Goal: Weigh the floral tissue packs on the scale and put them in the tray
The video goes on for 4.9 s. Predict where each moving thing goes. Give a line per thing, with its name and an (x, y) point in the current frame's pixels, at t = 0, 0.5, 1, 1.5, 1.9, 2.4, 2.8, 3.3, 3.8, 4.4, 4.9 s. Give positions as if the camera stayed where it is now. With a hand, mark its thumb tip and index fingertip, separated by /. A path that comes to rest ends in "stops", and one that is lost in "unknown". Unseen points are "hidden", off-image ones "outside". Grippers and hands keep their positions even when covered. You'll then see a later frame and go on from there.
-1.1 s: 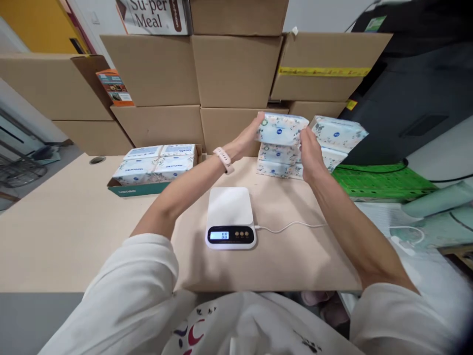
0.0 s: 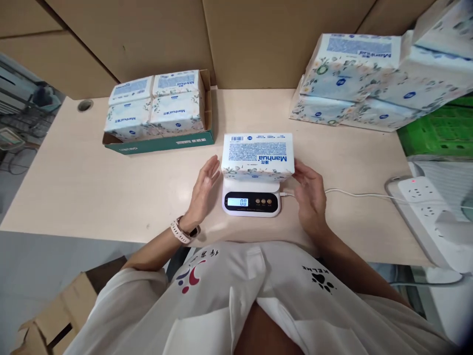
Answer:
floral tissue pack: (258, 156) (259, 155) (259, 155) (259, 155) (259, 155) (259, 155) (259, 155) (259, 155) (251, 132) (166, 68) (170, 68)
left hand: (209, 175)/(216, 155) (189, 174)/(210, 151) (198, 181)/(219, 154) unknown
right hand: (294, 189)/(296, 164) (317, 184)/(302, 164) (322, 192)/(304, 158) (312, 198)/(302, 158) (311, 203)/(303, 157) (310, 201)/(302, 159) (309, 201)/(302, 158) (295, 200)/(298, 163) (274, 166)/(277, 128) (164, 65)/(182, 56) (381, 21)/outside

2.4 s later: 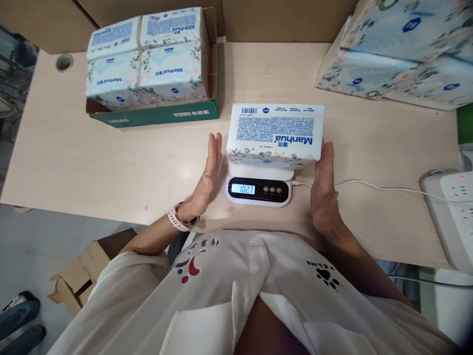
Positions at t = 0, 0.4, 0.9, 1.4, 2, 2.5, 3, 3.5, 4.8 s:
floral tissue pack: (276, 134) (276, 134) (276, 134) (266, 101) (153, 2) (159, 0) stops
floral tissue pack: (403, 24) (403, 24) (403, 24) (403, 24) (403, 24) outside (400, 5) (264, 127) (267, 128)
left hand: (204, 184)/(215, 133) (207, 184)/(219, 132) (204, 172)/(209, 133) (207, 143)/(215, 73) outside outside outside (209, 160)/(222, 123) (187, 157)/(216, 127)
right hand: (331, 195)/(328, 142) (330, 196)/(327, 141) (310, 192)/(319, 147) (291, 150)/(302, 97) outside outside (472, 23)/outside (305, 170)/(309, 139) (342, 172)/(320, 139)

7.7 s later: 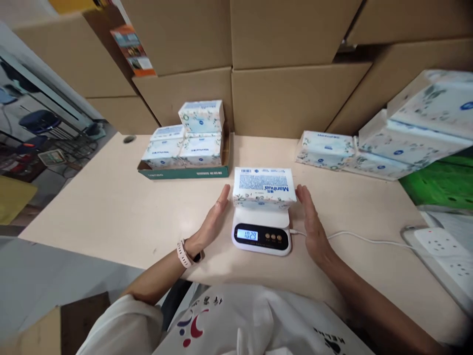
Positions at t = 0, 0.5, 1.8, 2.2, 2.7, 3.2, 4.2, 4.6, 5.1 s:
floral tissue pack: (264, 187) (229, 142) (201, 135) stops
floral tissue pack: (324, 150) (324, 150) (311, 148) (289, 150) (262, 193) stops
left hand: (217, 199)/(230, 182) (204, 164)/(203, 130) (260, 130)/(258, 136) (274, 124)/(289, 133) (220, 192)/(245, 182) (208, 194)/(229, 178) (211, 203)/(232, 183) (213, 203)/(232, 183) (220, 208)/(240, 186)
right hand: (301, 218)/(300, 188) (254, 168)/(256, 134) (331, 129)/(330, 126) (320, 138)/(299, 136) (302, 212)/(289, 187) (336, 214)/(307, 193) (321, 218)/(299, 198) stops

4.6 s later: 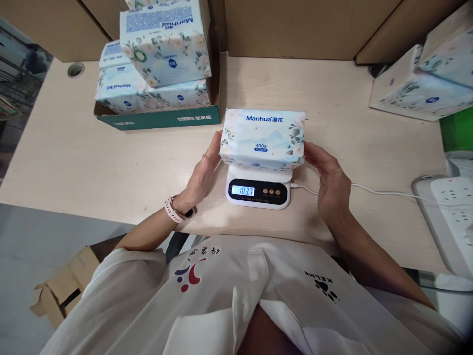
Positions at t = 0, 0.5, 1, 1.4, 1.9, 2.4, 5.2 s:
floral tissue pack: (263, 139) (263, 138) (264, 138) (267, 139) (89, 31) stops
left hand: (197, 157)/(223, 129) (206, 162)/(233, 133) (201, 161)/(229, 132) (208, 170)/(232, 134) (199, 164)/(219, 129) (198, 163)/(213, 127) outside
right hand: (335, 169)/(307, 145) (335, 172)/(309, 146) (331, 174)/(313, 145) (333, 173)/(315, 142) (331, 176)/(326, 137) (329, 191)/(326, 135) unknown

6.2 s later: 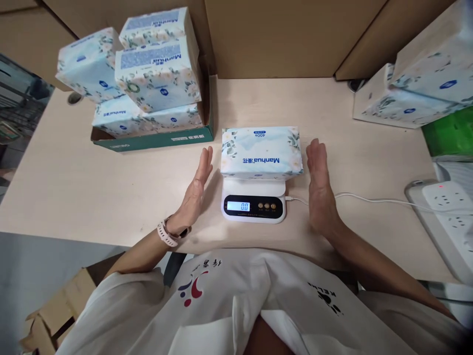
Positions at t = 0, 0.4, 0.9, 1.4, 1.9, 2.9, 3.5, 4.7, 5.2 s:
floral tissue pack: (262, 152) (262, 152) (262, 152) (262, 152) (262, 152) (262, 152) (262, 153) (92, 95) (92, 95)
floral tissue pack: (436, 61) (436, 61) (436, 61) (436, 61) (436, 61) (436, 61) (436, 61) (436, 61) (454, 55)
left hand: (198, 183)/(210, 147) (195, 186)/(208, 149) (196, 190)/(210, 150) (198, 195)/(211, 151) (198, 197)/(212, 152) (199, 200)/(216, 154) (207, 195)/(219, 152) unknown
right hand: (310, 192)/(321, 145) (316, 196)/(314, 150) (316, 200)/(322, 149) (320, 201)/(322, 148) (321, 200)/(322, 146) (319, 200)/(320, 150) (307, 198)/(312, 149) (290, 81)/outside outside

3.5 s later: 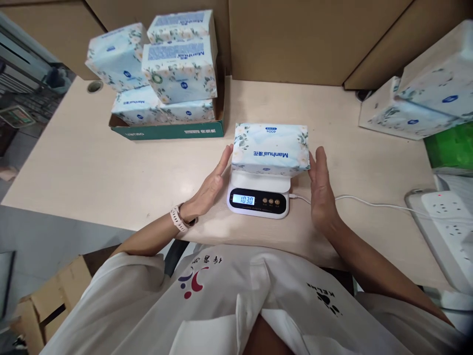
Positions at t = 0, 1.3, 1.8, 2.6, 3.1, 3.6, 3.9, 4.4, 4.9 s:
floral tissue pack: (271, 149) (116, 82) stops
floral tissue pack: (440, 75) (440, 75) (461, 71) (294, 135) (270, 152) stops
right hand: (311, 193)/(319, 148) (307, 78)/(333, 6) outside (312, 173)/(325, 123) (331, 180)/(331, 143) (334, 190)/(326, 152) (343, 187)/(326, 152) stops

